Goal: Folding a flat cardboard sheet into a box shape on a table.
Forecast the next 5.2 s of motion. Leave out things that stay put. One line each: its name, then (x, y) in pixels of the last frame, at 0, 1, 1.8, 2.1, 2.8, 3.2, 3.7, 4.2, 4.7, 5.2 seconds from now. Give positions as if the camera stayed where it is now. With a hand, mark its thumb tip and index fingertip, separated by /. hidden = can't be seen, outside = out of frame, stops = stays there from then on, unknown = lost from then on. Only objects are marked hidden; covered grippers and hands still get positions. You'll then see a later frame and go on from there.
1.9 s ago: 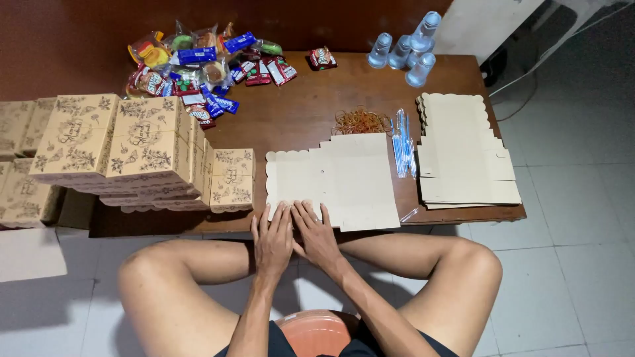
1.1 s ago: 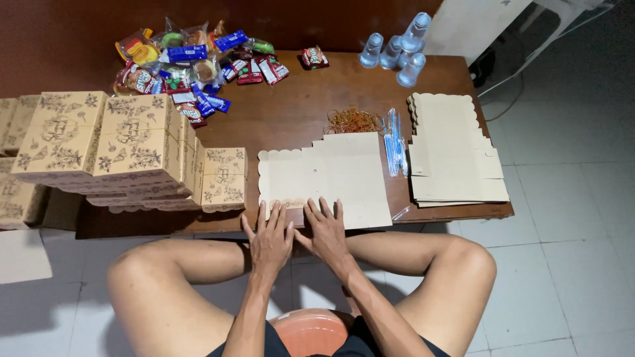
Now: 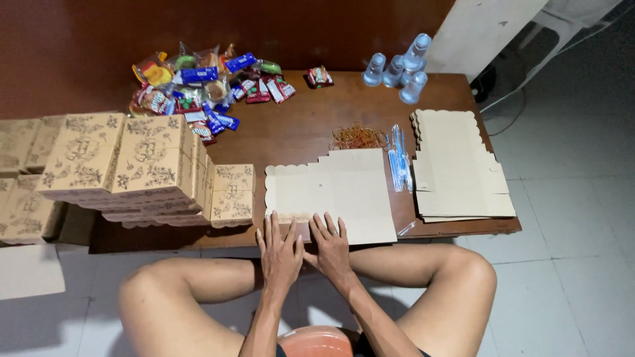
scalloped cardboard box blank: (330, 197) (325, 195) (326, 195) (324, 189) (325, 180) stops
left hand: (300, 236)/(295, 222) (296, 239)/(283, 217) (296, 239)/(284, 216) (298, 234)/(285, 212) (315, 219)/(304, 203) (327, 224)/(314, 200) (324, 221)/(313, 201) stops
right hand: (301, 248)/(309, 220) (312, 239)/(316, 216) (318, 236)/(323, 213) (317, 220)/(320, 211) (315, 198)/(326, 198) (319, 198)/(327, 184) (316, 198)/(331, 182) (320, 198)/(330, 180) stops

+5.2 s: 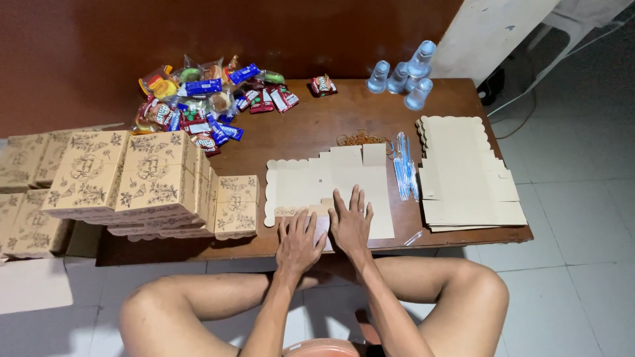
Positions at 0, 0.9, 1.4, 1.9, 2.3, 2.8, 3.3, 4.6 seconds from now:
left hand: (326, 234)/(315, 215) (325, 235)/(317, 214) (324, 236)/(314, 213) (323, 236)/(312, 213) (323, 237)/(312, 214) (339, 247)/(332, 215) (346, 244)/(337, 212) (344, 244)/(337, 213)
right hand: (329, 208)/(335, 192) (344, 244)/(351, 209) (348, 245)/(353, 210) (344, 243)/(350, 209) (344, 229)/(352, 214) (343, 203)/(358, 192) (356, 206)/(360, 193) (362, 227)/(368, 201)

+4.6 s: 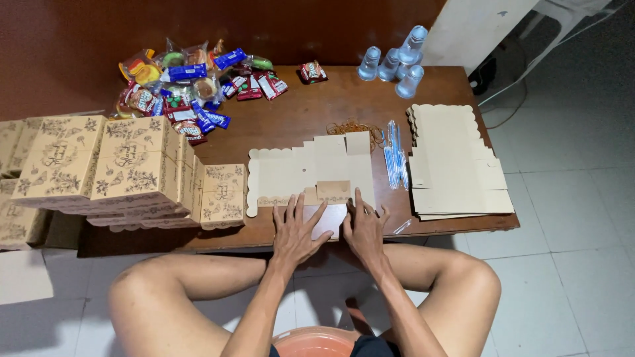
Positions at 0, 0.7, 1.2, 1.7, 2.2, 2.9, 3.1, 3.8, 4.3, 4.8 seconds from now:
scalloped cardboard box blank: (313, 177) (311, 175) (312, 176) (311, 175) (311, 175) (311, 174) (312, 174) (319, 183) (322, 182) (324, 184)
left hand: (332, 232)/(325, 201) (328, 228)/(312, 200) (327, 228)/(312, 201) (328, 229)/(312, 202) (326, 229)/(314, 197) (350, 226)/(353, 201) (351, 227)/(352, 201) (289, 241)/(291, 217) (272, 247)/(275, 227) (280, 243)/(280, 237)
right hand: (351, 215)/(356, 189) (358, 209)/(379, 197) (369, 200)/(380, 197) (359, 203)/(365, 192) (328, 220)/(352, 198) (358, 210)/(362, 200) (362, 211)/(367, 200) (357, 211)/(382, 198) (301, 242)/(293, 222) (293, 250)/(288, 230)

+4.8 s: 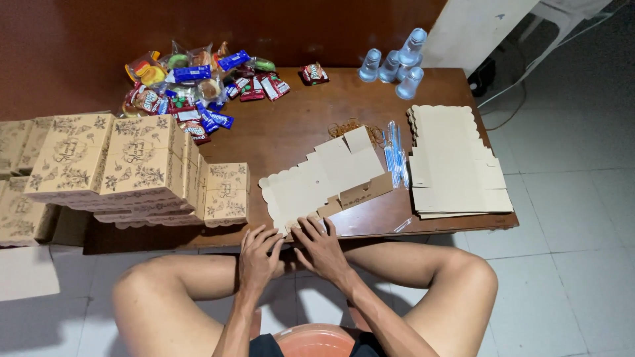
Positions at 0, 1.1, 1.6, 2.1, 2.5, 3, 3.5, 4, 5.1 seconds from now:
scalloped cardboard box blank: (325, 183) (327, 186) (333, 191) (368, 162) (344, 176) (340, 207) stops
left hand: (282, 242)/(282, 235) (277, 236)/(275, 223) (260, 235)/(255, 216) (270, 233)/(259, 215) (286, 239)/(250, 214) (283, 243)/(282, 228) (287, 250)/(286, 239) (292, 253)/(292, 239) (295, 224)/(272, 207)
right hand: (295, 249)/(290, 228) (293, 247)/(294, 224) (325, 232)/(323, 228) (408, 152)/(402, 156) (400, 155)/(398, 153) (388, 172)/(381, 168) (402, 183)/(414, 169) (311, 259)/(302, 226) (299, 260)/(301, 224)

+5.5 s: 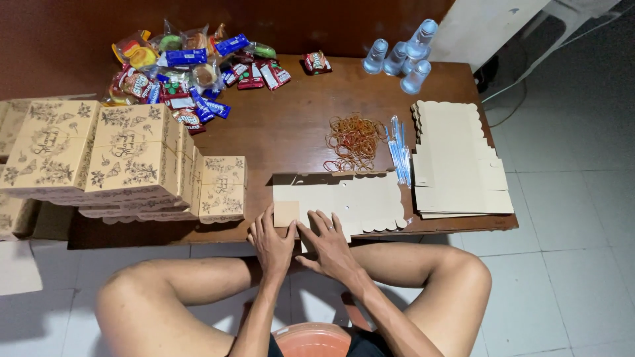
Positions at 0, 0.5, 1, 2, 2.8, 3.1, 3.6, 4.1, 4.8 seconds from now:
scalloped cardboard box blank: (336, 205) (337, 205) (337, 206) (339, 202) (339, 202) (340, 203) (340, 203) (334, 206) (321, 206)
left hand: (295, 223)/(272, 205) (284, 222)/(274, 207) (273, 225)/(275, 209) (311, 244)/(309, 225) (317, 243)/(311, 227) (317, 243)/(312, 229) (311, 239)/(306, 230) (299, 238)/(297, 231) (293, 238)/(286, 221)
right hand: (297, 258)/(297, 224) (308, 255)/(297, 224) (314, 256)/(297, 225) (327, 218)/(335, 200) (311, 222)/(334, 193) (314, 221)/(334, 190) (328, 220)/(333, 196) (343, 226)/(342, 203) (331, 242)/(325, 221)

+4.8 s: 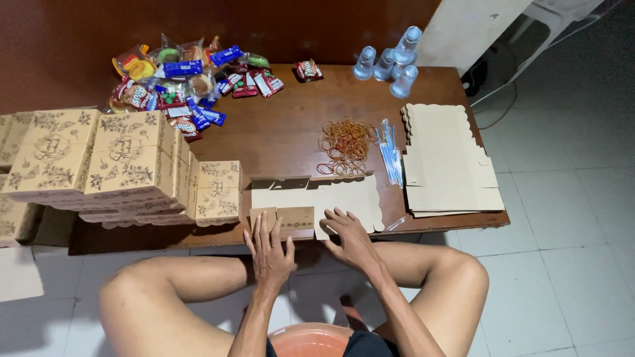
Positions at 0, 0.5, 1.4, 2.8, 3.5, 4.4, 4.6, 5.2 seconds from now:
left hand: (288, 237)/(281, 220) (314, 249)/(313, 227) (322, 250)/(319, 227) (317, 248)/(314, 225) (318, 248)/(315, 227) (335, 256)/(335, 231) (334, 255)/(334, 229) (326, 256)/(332, 225)
right hand: (325, 241)/(319, 221) (326, 222)/(327, 203) (320, 224)/(341, 188) (335, 233)/(345, 202) (346, 240)/(341, 211) (341, 219)/(345, 202) (341, 222)/(347, 212) (337, 235)/(335, 229)

